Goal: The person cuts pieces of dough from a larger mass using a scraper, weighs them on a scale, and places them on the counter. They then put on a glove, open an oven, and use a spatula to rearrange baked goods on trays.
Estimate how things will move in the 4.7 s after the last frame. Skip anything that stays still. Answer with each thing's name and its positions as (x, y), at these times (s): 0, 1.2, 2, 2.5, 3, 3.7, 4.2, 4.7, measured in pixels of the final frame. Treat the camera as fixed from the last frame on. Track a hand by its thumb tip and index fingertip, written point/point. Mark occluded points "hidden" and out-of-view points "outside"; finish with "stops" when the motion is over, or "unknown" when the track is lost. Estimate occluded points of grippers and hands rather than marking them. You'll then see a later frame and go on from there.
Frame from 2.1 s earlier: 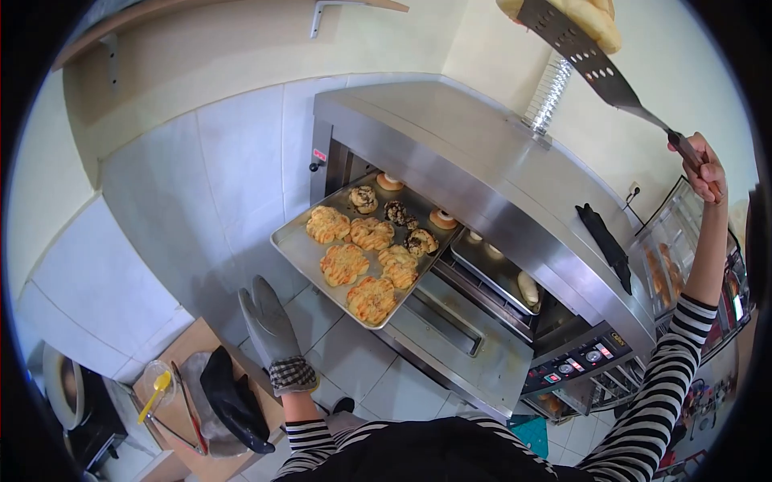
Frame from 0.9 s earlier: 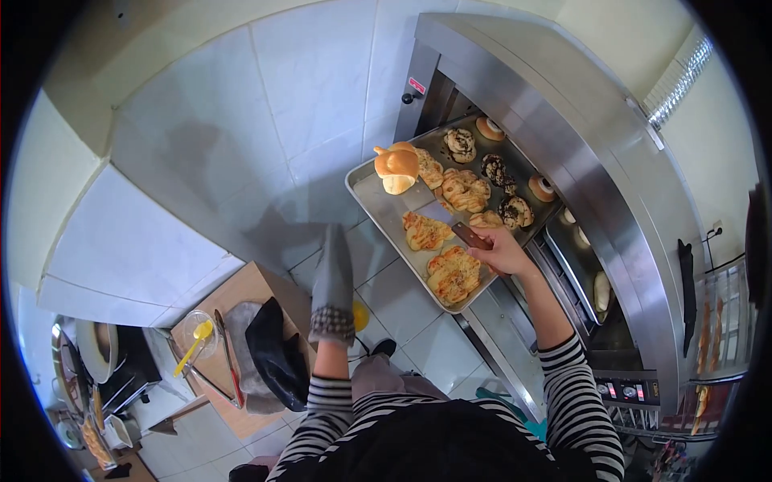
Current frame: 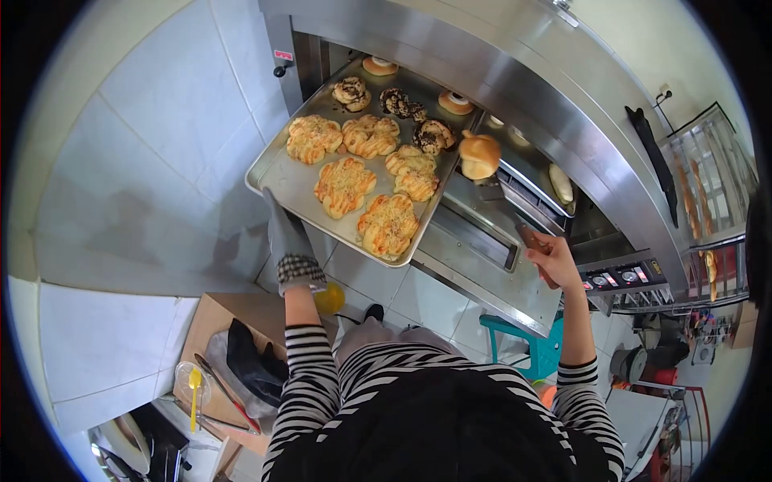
slotted metal spatula with wooden handle: (507, 207) (514, 166) (531, 166) (527, 168) (519, 166) (521, 251) (554, 332) (550, 393)
golden bread bun: (479, 155) (510, 142) (513, 142) (518, 147) (513, 147) (514, 139) stops
large metal baking tray of pastries: (368, 163) (368, 163) (368, 163) (368, 163) (368, 163) (363, 153) (384, 170) (418, 207)
left hand: (271, 193)/(288, 184) (245, 261)/(248, 246) (248, 253)/(258, 238) (246, 254)/(251, 238) (251, 246)/(266, 237) (275, 182)/(267, 184) (312, 276)/(301, 265) (429, 354)/(416, 348)
right hand: (525, 252)/(523, 232) (517, 164)/(519, 164) (543, 167)/(538, 168) (542, 173)/(540, 175) (543, 175)/(536, 175) (545, 320)/(535, 294) (542, 396)/(549, 369) (531, 440)/(541, 419)

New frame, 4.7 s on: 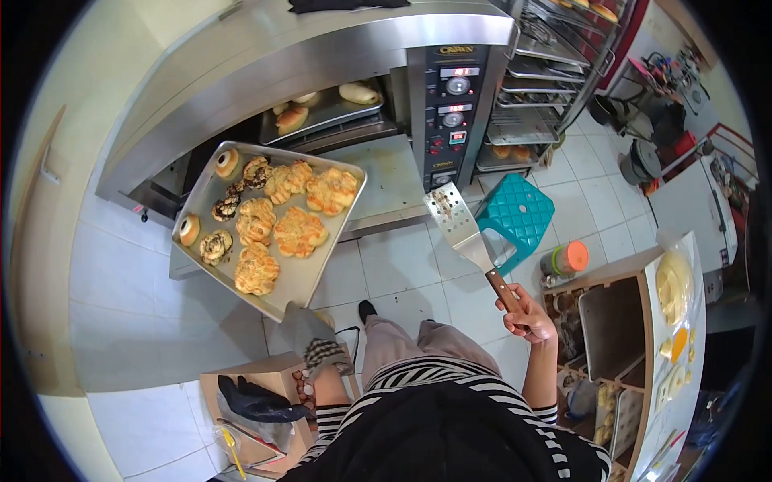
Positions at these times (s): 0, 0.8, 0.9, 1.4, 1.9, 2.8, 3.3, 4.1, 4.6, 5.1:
slotted metal spatula with wooden handle: (475, 252) (280, 301) (260, 304) (197, 312) (196, 302) (384, 286) (331, 322) (354, 311) (330, 282) (302, 214)
large metal baking tray of pastries: (265, 224) (269, 215) (269, 215) (269, 215) (269, 215) (269, 215) (266, 223) (278, 231) (250, 249) (224, 258)
left hand: (321, 309)/(311, 311) (322, 295)/(312, 295) (315, 293)/(306, 293) (257, 274)/(253, 276) (241, 276)/(238, 278) (227, 318)/(211, 296) (168, 221)/(165, 225) (182, 266)/(180, 265) (173, 285)/(179, 292) (179, 325)/(184, 330)
right hand: (507, 316)/(504, 285) (368, 327)/(361, 326) (345, 328)/(351, 329) (458, 84)/(465, 91) (455, 87)/(468, 84) (408, 341)/(406, 334) (354, 371)/(354, 358) (360, 368)/(359, 350) (341, 329)/(339, 320) (322, 236)/(317, 236)

